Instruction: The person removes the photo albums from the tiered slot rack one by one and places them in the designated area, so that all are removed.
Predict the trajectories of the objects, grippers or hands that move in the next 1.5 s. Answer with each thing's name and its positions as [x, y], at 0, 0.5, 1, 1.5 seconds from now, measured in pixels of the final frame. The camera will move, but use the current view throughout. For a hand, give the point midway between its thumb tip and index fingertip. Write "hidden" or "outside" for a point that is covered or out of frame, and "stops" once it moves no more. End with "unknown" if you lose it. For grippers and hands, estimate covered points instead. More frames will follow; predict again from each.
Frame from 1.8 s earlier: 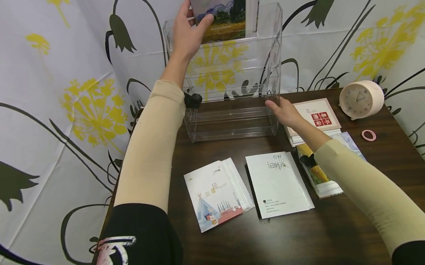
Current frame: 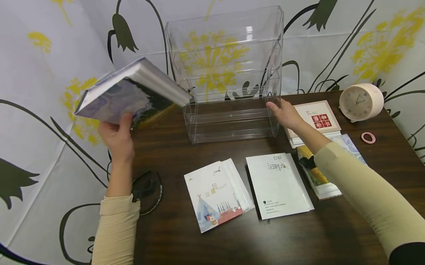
photo album with wheat field painting cover: [133, 94] [141, 131] [153, 136] hidden
left hand: [120, 105] [123, 128] [137, 133] unknown

